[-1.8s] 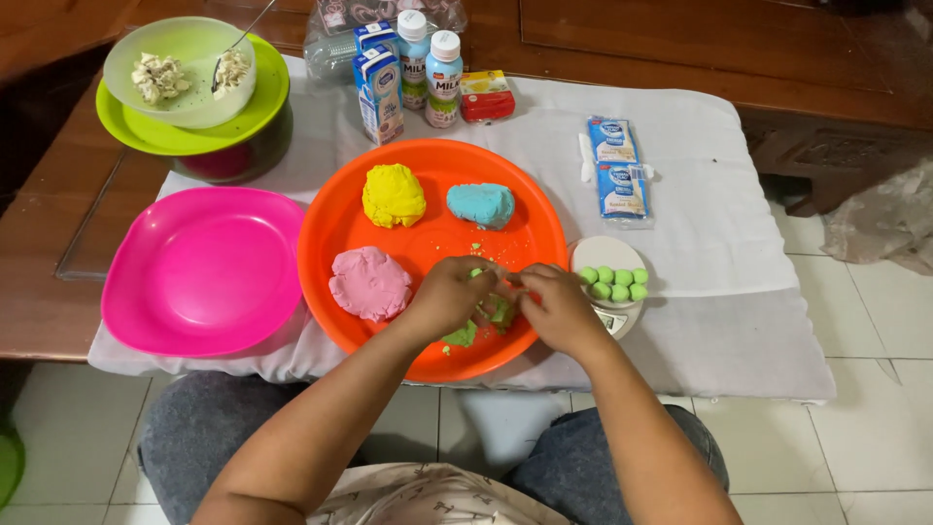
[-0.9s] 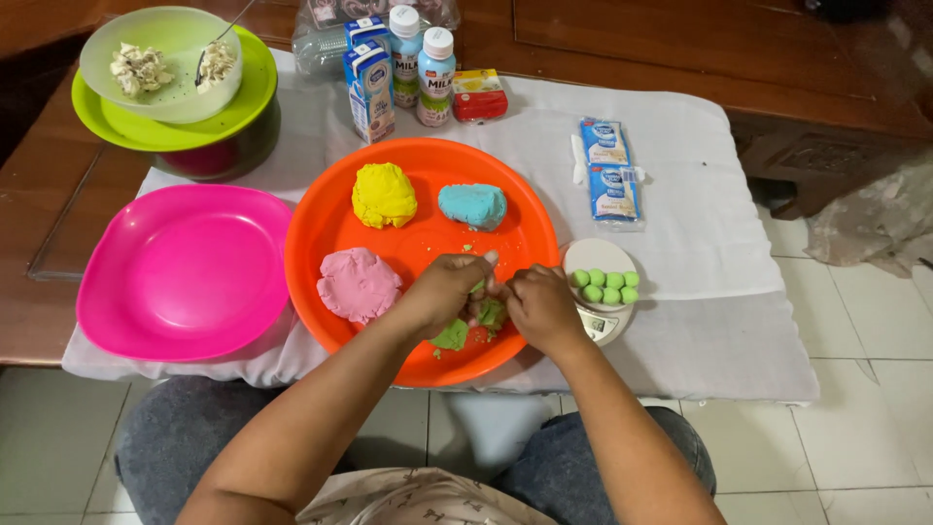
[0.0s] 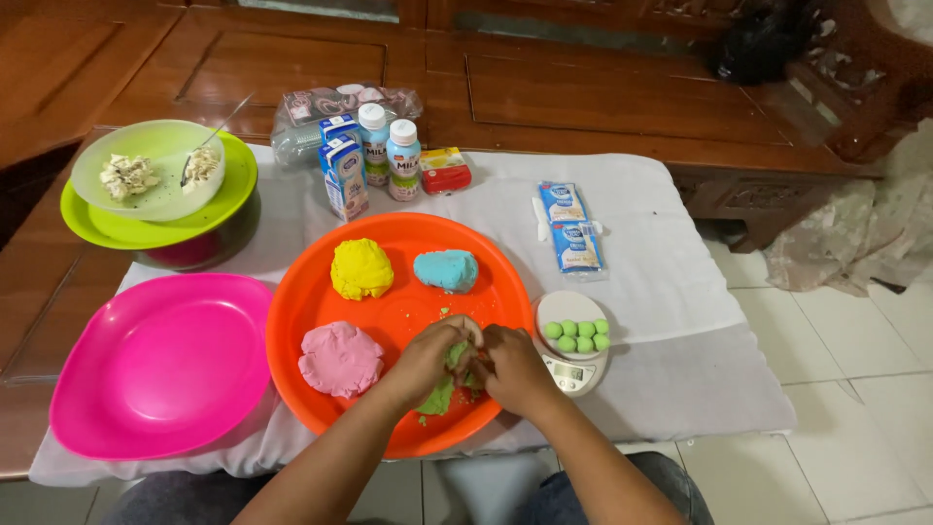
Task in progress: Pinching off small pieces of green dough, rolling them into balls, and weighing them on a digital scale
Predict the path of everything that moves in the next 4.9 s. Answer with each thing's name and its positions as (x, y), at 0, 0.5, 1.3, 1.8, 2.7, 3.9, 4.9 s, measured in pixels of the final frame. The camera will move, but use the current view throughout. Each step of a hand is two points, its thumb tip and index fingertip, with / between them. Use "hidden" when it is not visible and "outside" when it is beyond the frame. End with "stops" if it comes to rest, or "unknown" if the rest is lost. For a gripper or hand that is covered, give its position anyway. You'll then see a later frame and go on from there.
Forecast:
small piece of green dough: (456, 354) (457, 351) (458, 346) hidden hidden (456, 348) (442, 334)
left hand: (469, 330)/(486, 342) (465, 315)/(464, 349) (466, 319)/(473, 346) (478, 335)/(479, 340) (444, 307)/(449, 352) (461, 313)/(473, 353) (449, 286)/(460, 313)
right hand: (477, 358)/(473, 355) (475, 364)/(474, 352) (469, 360)/(474, 355) (474, 365)/(477, 359) (468, 358)/(477, 357) (482, 357)/(488, 355) (487, 333)/(496, 346)

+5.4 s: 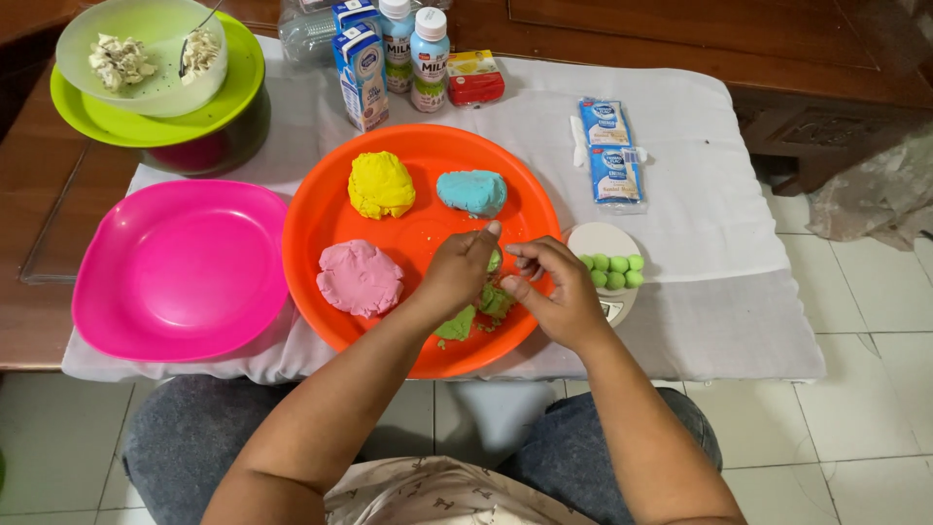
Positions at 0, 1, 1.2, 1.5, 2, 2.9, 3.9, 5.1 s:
left hand: (491, 228)/(497, 266) (490, 232)/(486, 273) (489, 236)/(500, 258) (502, 252)/(516, 224) (492, 227)/(493, 228) (494, 233)/(503, 267) (495, 271)/(517, 250) (486, 235)/(495, 266)
right hand: (505, 280)/(509, 252) (509, 304)/(518, 307) (523, 295)/(527, 294) (533, 294)/(533, 288) (528, 290)/(520, 283) (504, 263)/(500, 257) (532, 280)/(523, 262) (527, 293)/(517, 280)

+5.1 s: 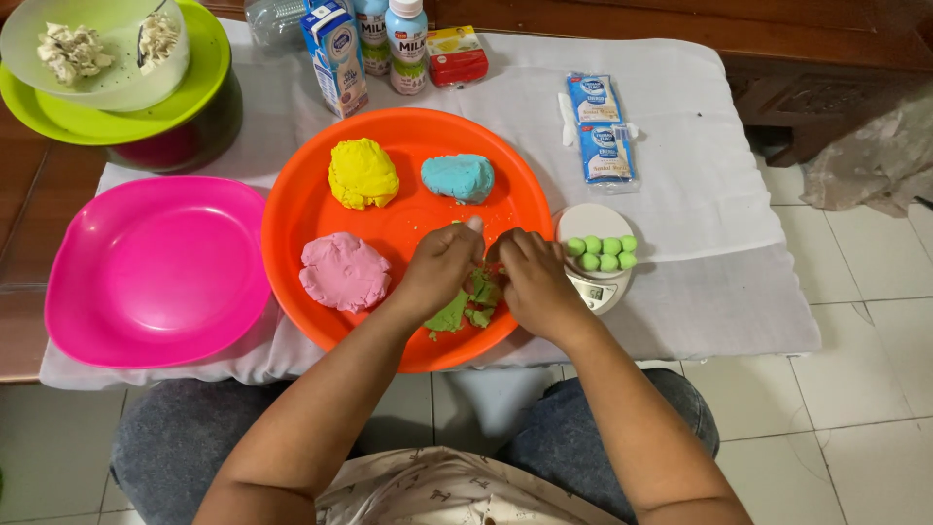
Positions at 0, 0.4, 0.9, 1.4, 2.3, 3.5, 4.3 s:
left hand: (472, 226)/(483, 256) (483, 244)/(496, 221) (481, 239)/(486, 213) (484, 219)/(495, 246) (477, 224)/(485, 251) (487, 225)/(497, 261) (483, 231)/(481, 217)
right hand: (517, 283)/(506, 270) (507, 272)/(511, 264) (509, 249)/(509, 247) (486, 273)/(490, 253) (494, 272)/(509, 282) (506, 269)/(521, 276) (506, 269)/(512, 270)

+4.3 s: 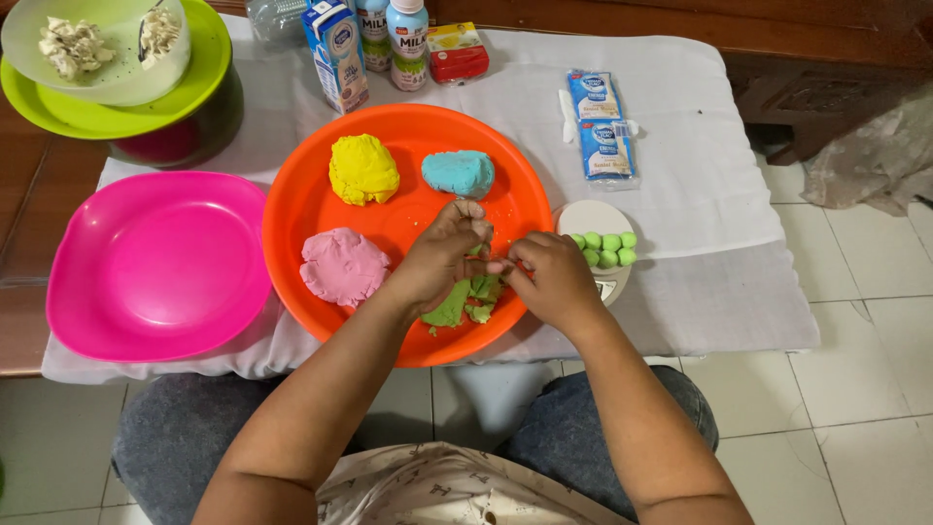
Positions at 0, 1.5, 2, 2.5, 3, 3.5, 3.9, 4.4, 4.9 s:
small piece of green dough: (477, 249) (508, 249) (509, 248) (502, 249) (506, 239) (506, 245) (507, 250) (509, 247) (505, 236)
left hand: (486, 226)/(484, 213) (500, 230)/(504, 249) (501, 240)/(504, 249) (499, 229)/(504, 246) (497, 229)/(503, 246) (501, 232)/(502, 252) (501, 233)/(501, 254) (502, 244)/(504, 253) (494, 228)/(498, 245)
right hand: (508, 264)/(514, 266) (505, 253)/(507, 234) (501, 256)/(505, 233) (502, 253)/(503, 234) (501, 246)/(502, 219) (501, 252)/(505, 238) (499, 256)/(506, 238) (499, 260)/(509, 240) (497, 249)/(505, 224)

